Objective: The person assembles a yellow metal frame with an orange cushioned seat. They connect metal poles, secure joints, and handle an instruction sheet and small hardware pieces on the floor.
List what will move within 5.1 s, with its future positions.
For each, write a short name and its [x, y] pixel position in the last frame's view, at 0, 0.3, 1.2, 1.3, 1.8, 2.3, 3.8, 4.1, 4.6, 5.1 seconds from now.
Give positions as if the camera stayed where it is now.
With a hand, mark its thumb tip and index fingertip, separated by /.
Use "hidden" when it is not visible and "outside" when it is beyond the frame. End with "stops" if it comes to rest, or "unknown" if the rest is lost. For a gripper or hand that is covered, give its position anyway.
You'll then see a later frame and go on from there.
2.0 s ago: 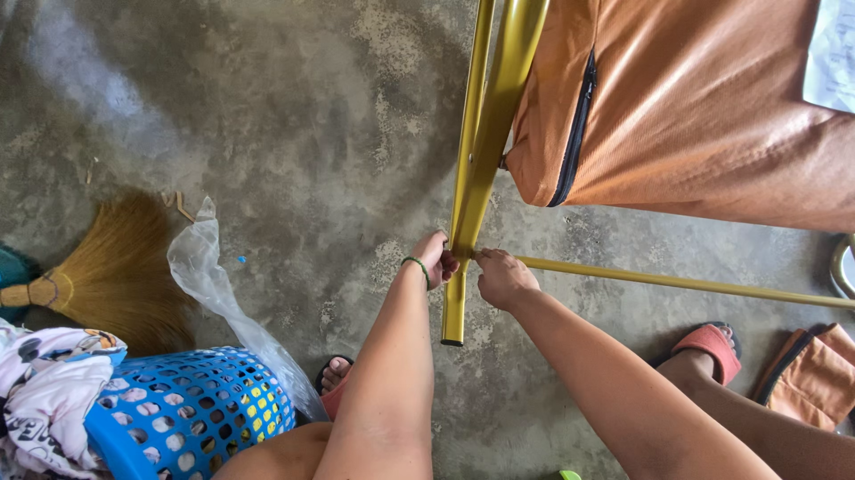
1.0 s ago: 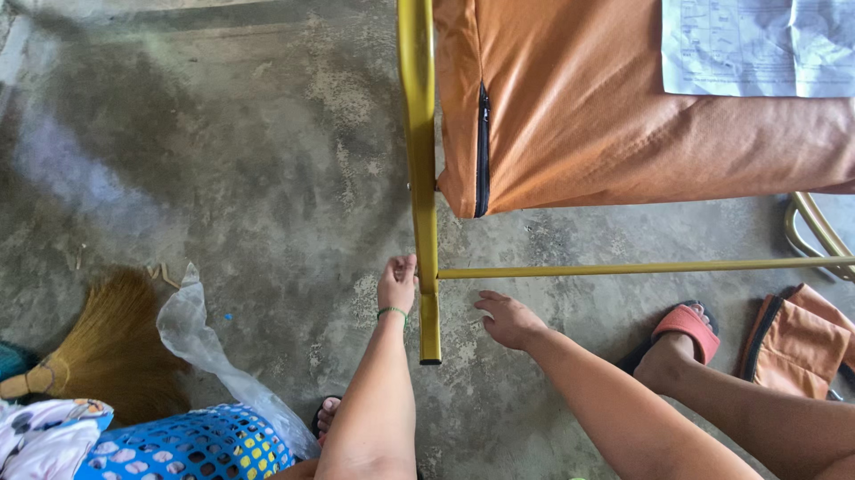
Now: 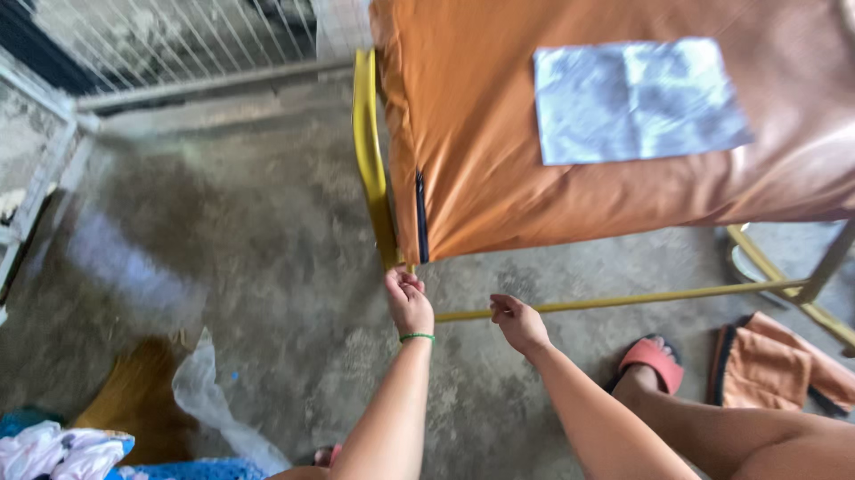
yellow-framed chair with orange cushions: [615, 133] [617, 165] [580, 166] [566, 160] [606, 154] [606, 154] [538, 182] [543, 191] [538, 191] [576, 217]
white instruction sheet: [637, 101] [637, 101] [637, 101] [637, 101] [568, 129] [568, 216] [425, 215] [451, 235] [441, 236] [464, 257]
left hand: [405, 279]/[403, 267] [420, 257]/[396, 265] [325, 217]/[330, 223] [320, 216]/[322, 215] [416, 229]/[431, 226] [585, 243]/[579, 237] [453, 254]/[454, 262] [496, 276]/[491, 294] [490, 272]/[468, 284] [511, 297]/[490, 295]
right hand: [498, 312]/[494, 300] [558, 299]/[555, 286] [699, 252]/[696, 235] [687, 238]/[685, 220] [604, 214]/[591, 196] [698, 294]/[697, 282] [676, 357]/[696, 354] [750, 257]/[774, 234] [806, 243]/[809, 250] outside

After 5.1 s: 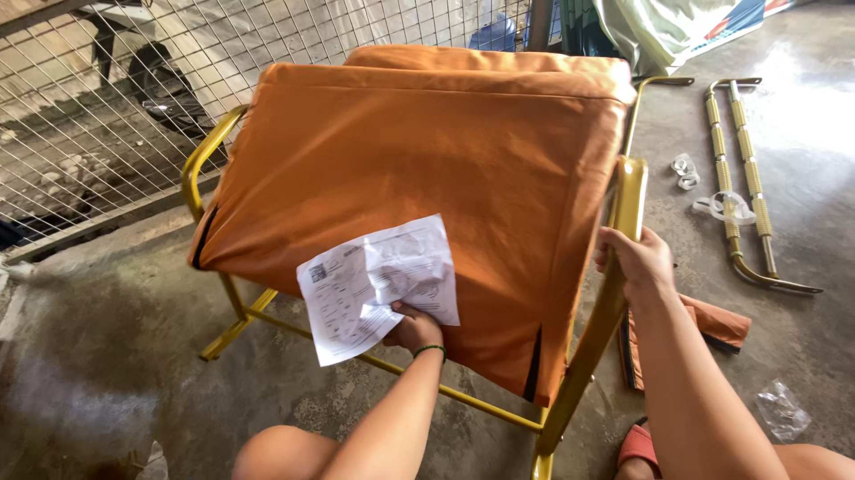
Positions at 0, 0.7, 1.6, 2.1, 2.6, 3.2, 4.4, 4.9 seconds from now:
yellow-framed chair with orange cushions: [421, 227] [490, 204] [467, 189] [460, 177] [438, 212] [435, 216] [422, 259] [396, 228]
white instruction sheet: [378, 284] [382, 216] [397, 188] [367, 207] [265, 215] [443, 235] [391, 239] [351, 184]
left hand: [399, 302]/[391, 307] [383, 233]/[377, 240] [416, 213]/[418, 222] [406, 247]/[399, 235] [312, 250]/[318, 250] [449, 261]/[445, 249] [337, 348]/[333, 339] [282, 313]/[277, 324]
right hand: [602, 231]/[609, 233] [561, 261]/[578, 272] [530, 251]/[526, 257] [506, 260]/[509, 240] [416, 325]/[423, 287] [539, 231]/[517, 246] [472, 226]/[472, 212] [420, 171]/[422, 166]

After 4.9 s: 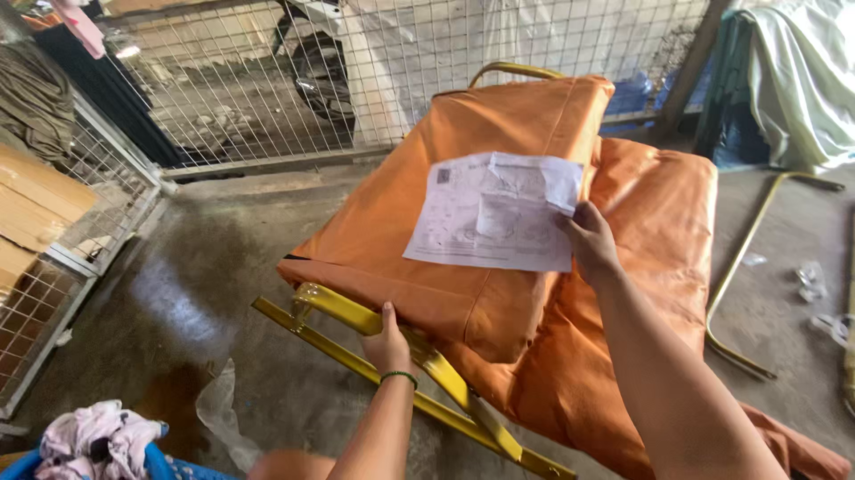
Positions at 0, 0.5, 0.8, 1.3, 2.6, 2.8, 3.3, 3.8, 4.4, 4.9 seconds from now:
yellow-framed chair with orange cushions: [514, 260] [526, 255] [503, 276] [480, 266] [558, 298] [572, 298] [557, 226] [556, 220] [546, 226] [546, 226]
white instruction sheet: [497, 211] [486, 210] [484, 235] [576, 242] [687, 337] [676, 361] [560, 242] [521, 261] [533, 375] [533, 340]
left hand: [390, 304]/[378, 312] [451, 323]/[459, 334] [441, 342]/[439, 361] [310, 321]/[295, 320] [368, 284]/[333, 276] [403, 289]/[376, 268] [484, 392]/[472, 328] [476, 362]/[466, 321] [422, 334]/[445, 344] [446, 357]/[445, 355]
right hand: [558, 215]/[561, 210] [537, 222]/[539, 213] [542, 240]/[538, 230] [655, 265]/[662, 266] [704, 413]/[724, 418] [677, 442]/[698, 447] [577, 314]/[594, 312] [566, 318]/[570, 310] [604, 371]/[598, 364] [614, 349]/[610, 341]

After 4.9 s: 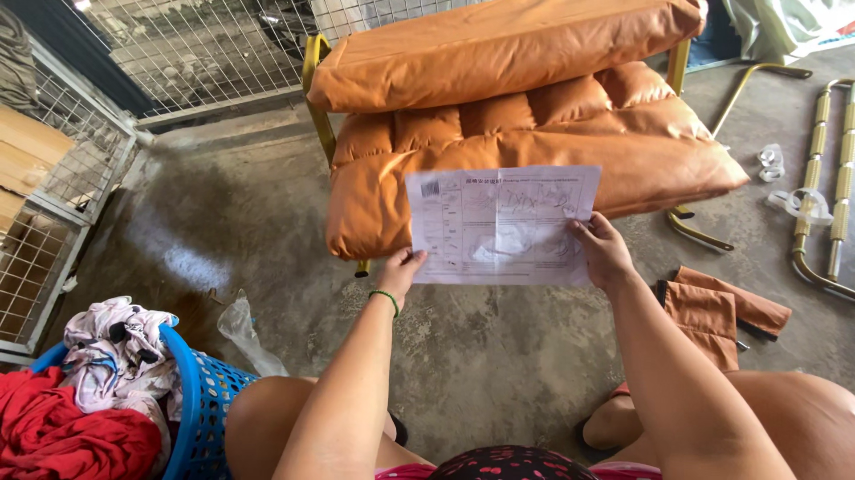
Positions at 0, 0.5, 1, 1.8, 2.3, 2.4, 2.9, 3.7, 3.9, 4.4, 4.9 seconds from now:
white instruction sheet: [502, 225] [473, 191] [463, 170] [454, 167] [449, 164] [447, 168] [445, 157] [448, 156] [445, 162] stops
small silver hex key: hidden hidden hidden hidden hidden hidden hidden hidden hidden [536, 187] [521, 155]
left hand: [426, 250]/[426, 252] [404, 226]/[405, 232] [403, 211]/[399, 214] [396, 214]/[395, 213] [392, 212]/[383, 207] [391, 213]/[375, 203] [413, 210]/[406, 191] [483, 218]/[465, 188] [455, 232]/[449, 204] [448, 231]/[448, 203] [417, 233]/[448, 209]
right hand: [573, 223]/[570, 217] [544, 226]/[544, 223] [531, 197]/[537, 186] [533, 196]/[532, 186] [532, 195]/[528, 189] [533, 197]/[530, 188] [539, 215]/[541, 210] [497, 236]/[497, 219] [523, 224]/[532, 203] [531, 208]/[530, 202] [524, 181]/[519, 169]

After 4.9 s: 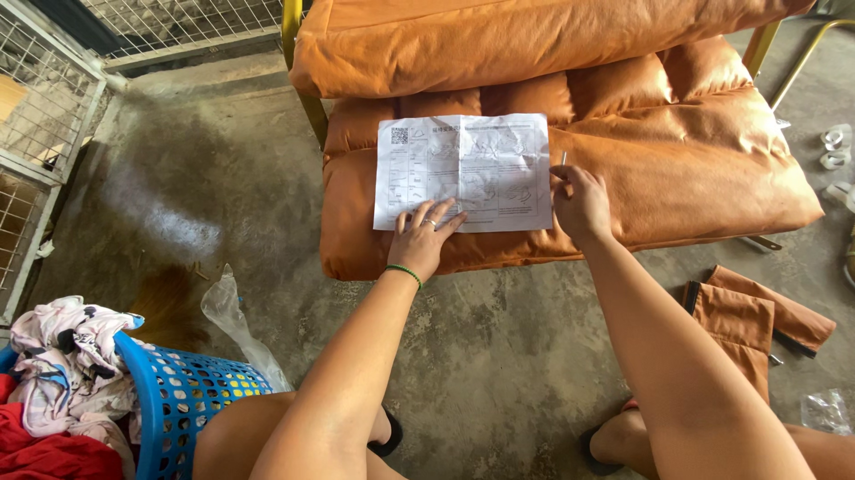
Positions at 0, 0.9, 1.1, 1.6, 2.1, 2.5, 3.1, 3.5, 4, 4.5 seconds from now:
yellow-framed chair with orange cushions: [548, 107] [548, 107] [548, 107] [548, 107] [541, 113] [529, 99] [536, 106] [532, 98] [527, 105] [527, 105]
white instruction sheet: [462, 173] [446, 163] stops
small silver hex key: [564, 159] [544, 168] stops
left hand: [425, 240]/[464, 213] [433, 251]/[468, 224] [456, 260]/[490, 231] [546, 287]/[568, 268] [539, 265]/[531, 261] [530, 208]/[536, 218] [534, 228]/[535, 240] [535, 233]/[533, 254] [469, 250]/[459, 203] [472, 248]/[473, 207]
right hand: [560, 186]/[555, 170] [572, 249]/[566, 228] [573, 267]/[567, 243] [610, 288]/[603, 271] [605, 263]/[600, 261] [607, 219]/[591, 211] [586, 229]/[581, 228] [584, 227]/[578, 224] [528, 234]/[529, 209] [528, 232]/[526, 194]

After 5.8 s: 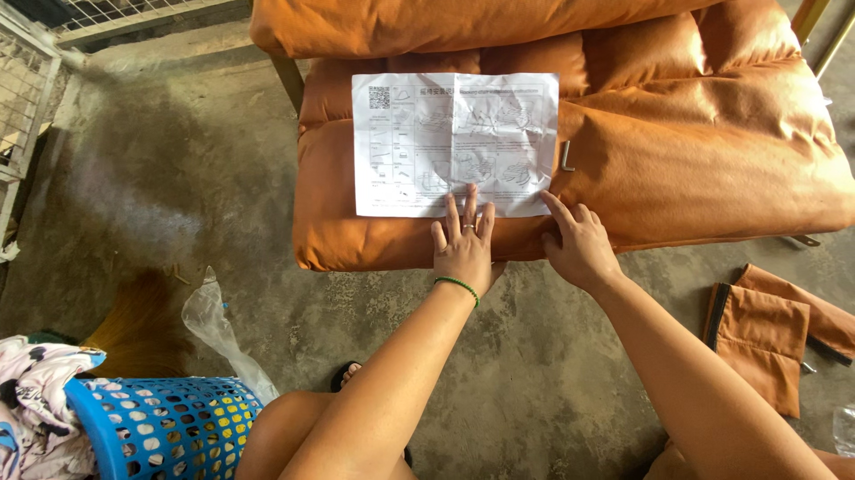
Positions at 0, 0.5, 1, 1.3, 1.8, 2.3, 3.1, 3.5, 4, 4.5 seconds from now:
bare yellow U-shaped metal bar: [831, 51] [831, 51] [831, 51] [831, 51] [787, 145] outside outside [827, 372] [698, 369] [638, 306]
left hand: [477, 245]/[487, 201] [514, 265]/[512, 197] [686, 337]/[696, 283] [707, 292]/[688, 266] [673, 303]/[666, 288] [671, 319]/[663, 310] [669, 358]/[662, 337] [553, 366]/[553, 350] [470, 349]/[460, 331] [438, 281]/[431, 248]
right hand: [547, 239]/[548, 191] [550, 250]/[551, 201] [809, 272]/[811, 268] [731, 270]/[736, 268] [712, 259]/[740, 237] [744, 288]/[745, 282] [601, 331]/[587, 308] [711, 332]/[678, 321] [592, 273]/[584, 259] [515, 273]/[493, 197]

